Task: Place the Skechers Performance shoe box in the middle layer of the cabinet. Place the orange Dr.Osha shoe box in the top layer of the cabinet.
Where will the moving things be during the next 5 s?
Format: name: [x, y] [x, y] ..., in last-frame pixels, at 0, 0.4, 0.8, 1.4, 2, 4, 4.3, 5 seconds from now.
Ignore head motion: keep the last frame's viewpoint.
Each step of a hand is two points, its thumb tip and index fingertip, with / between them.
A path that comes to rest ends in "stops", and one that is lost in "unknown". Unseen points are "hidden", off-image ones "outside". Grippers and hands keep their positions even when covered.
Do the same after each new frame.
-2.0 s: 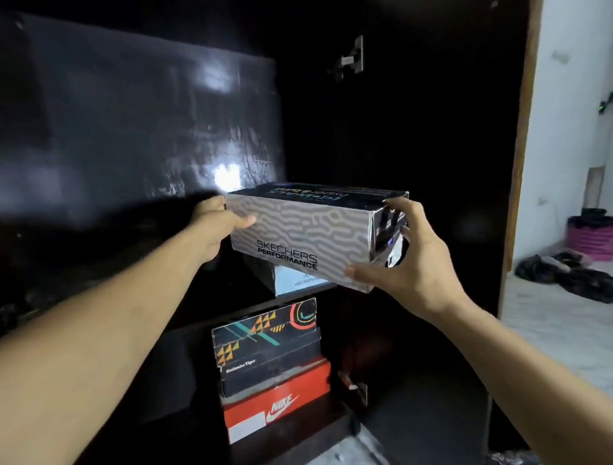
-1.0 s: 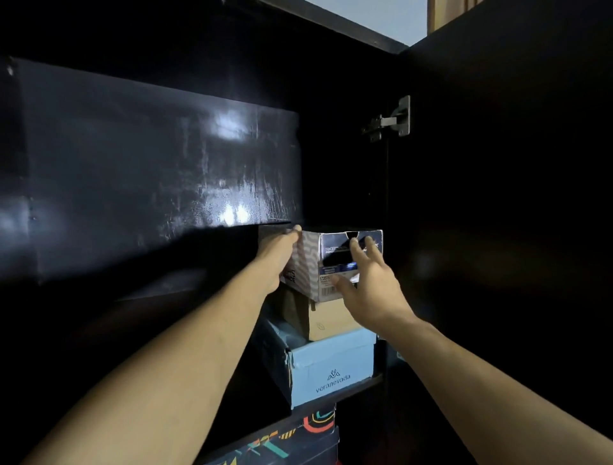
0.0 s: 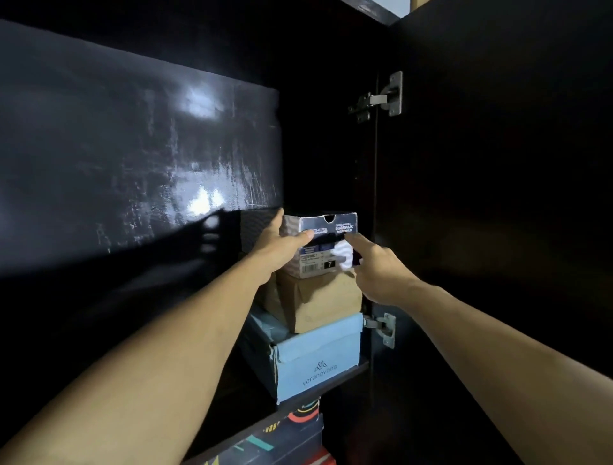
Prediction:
left hand: [313, 230]/[282, 206] [356, 260]/[342, 245] outside/[492, 452] outside outside unknown
right hand: [362, 267]/[346, 231] [423, 298]/[414, 272] [562, 461]/[528, 421] outside unknown

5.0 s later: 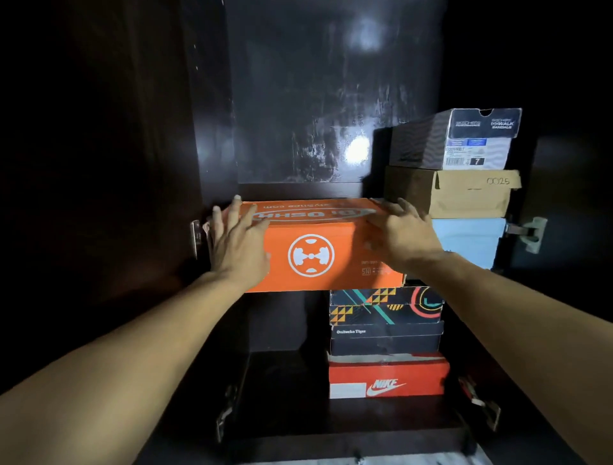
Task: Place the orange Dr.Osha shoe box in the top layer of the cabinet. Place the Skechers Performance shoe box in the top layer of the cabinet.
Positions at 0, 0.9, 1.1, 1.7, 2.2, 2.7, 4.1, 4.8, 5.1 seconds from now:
orange Dr.Osha shoe box: [311, 245] [303, 226] [306, 227] [307, 235] stops
left hand: [270, 253]/[266, 213] [275, 236]/[273, 200] [293, 241]/[294, 202] outside/[543, 415] unknown
right hand: [364, 242]/[363, 208] [330, 230]/[328, 196] [340, 237]/[340, 196] outside unknown

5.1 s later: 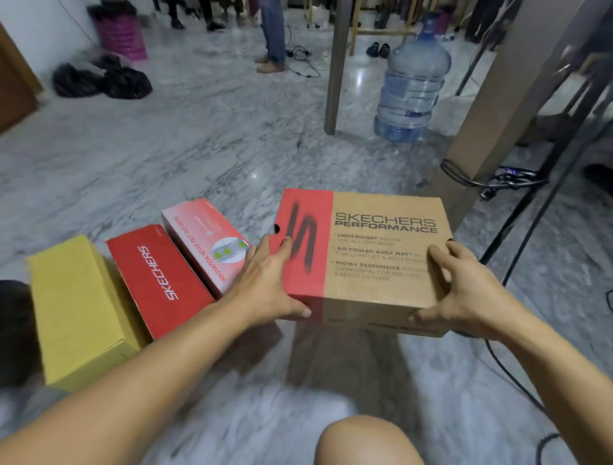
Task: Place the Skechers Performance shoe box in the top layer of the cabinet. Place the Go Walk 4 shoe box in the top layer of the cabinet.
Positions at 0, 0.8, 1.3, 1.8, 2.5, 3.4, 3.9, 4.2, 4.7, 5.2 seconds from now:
tan and red Skechers Performance shoe box: [362, 261] outside hidden hidden hidden hidden hidden hidden hidden hidden
left hand: [313, 314]/[287, 229] outside unknown
right hand: [410, 321]/[424, 254] [103, 271]/[116, 193] unknown

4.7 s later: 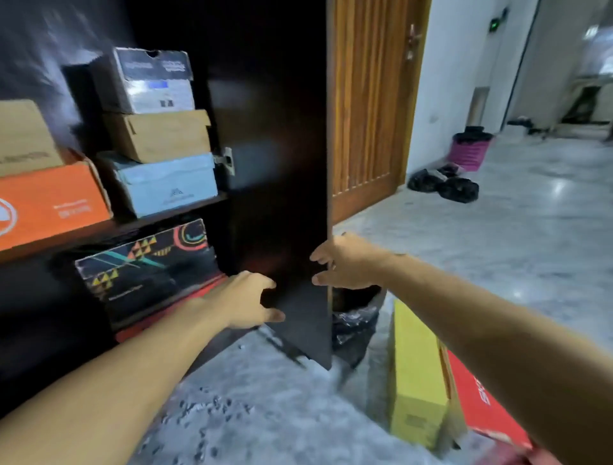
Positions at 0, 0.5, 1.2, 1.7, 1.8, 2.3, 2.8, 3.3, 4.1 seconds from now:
red Go Walk 4 shoe box: [512, 454] [512, 454] outside outside outside outside outside [517, 346] [102, 296]
left hand: [289, 319]/[276, 287] [441, 420]/[428, 383] [564, 439]/[546, 399] outside/[578, 460] outside/[580, 456] outside/[601, 436] [583, 400]/[558, 325] [443, 356]/[416, 290] [3, 347]/outside
right hand: [312, 278]/[313, 259] [496, 404]/[496, 385] outside outside outside outside outside [565, 383]/[534, 311] [185, 310]/[180, 234]

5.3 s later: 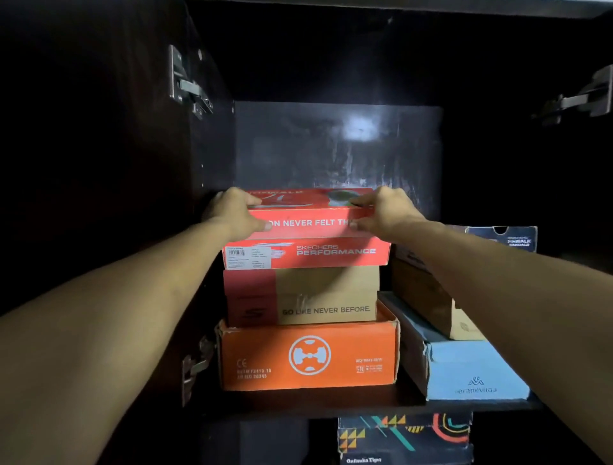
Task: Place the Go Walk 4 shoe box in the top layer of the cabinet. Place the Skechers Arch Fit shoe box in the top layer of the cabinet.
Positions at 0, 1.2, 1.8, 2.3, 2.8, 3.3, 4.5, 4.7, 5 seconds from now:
red Go Walk 4 shoe box: [306, 228] [297, 236] stops
left hand: [272, 227]/[258, 201] [301, 280]/[298, 249] outside unknown
right hand: [351, 227]/[352, 206] [354, 264]/[353, 228] outside unknown

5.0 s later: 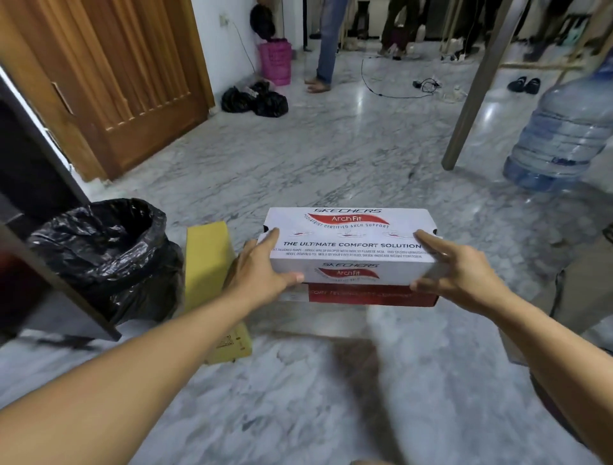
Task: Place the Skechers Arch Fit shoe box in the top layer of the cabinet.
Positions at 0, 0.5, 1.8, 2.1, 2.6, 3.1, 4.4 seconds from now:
white and red Skechers Arch Fit shoe box: [350, 255] [231, 235] hidden hidden hidden hidden hidden
left hand: [303, 275]/[275, 225] [199, 265]/[153, 212] unknown
right hand: [411, 290]/[416, 235] [320, 252]/[318, 190] unknown

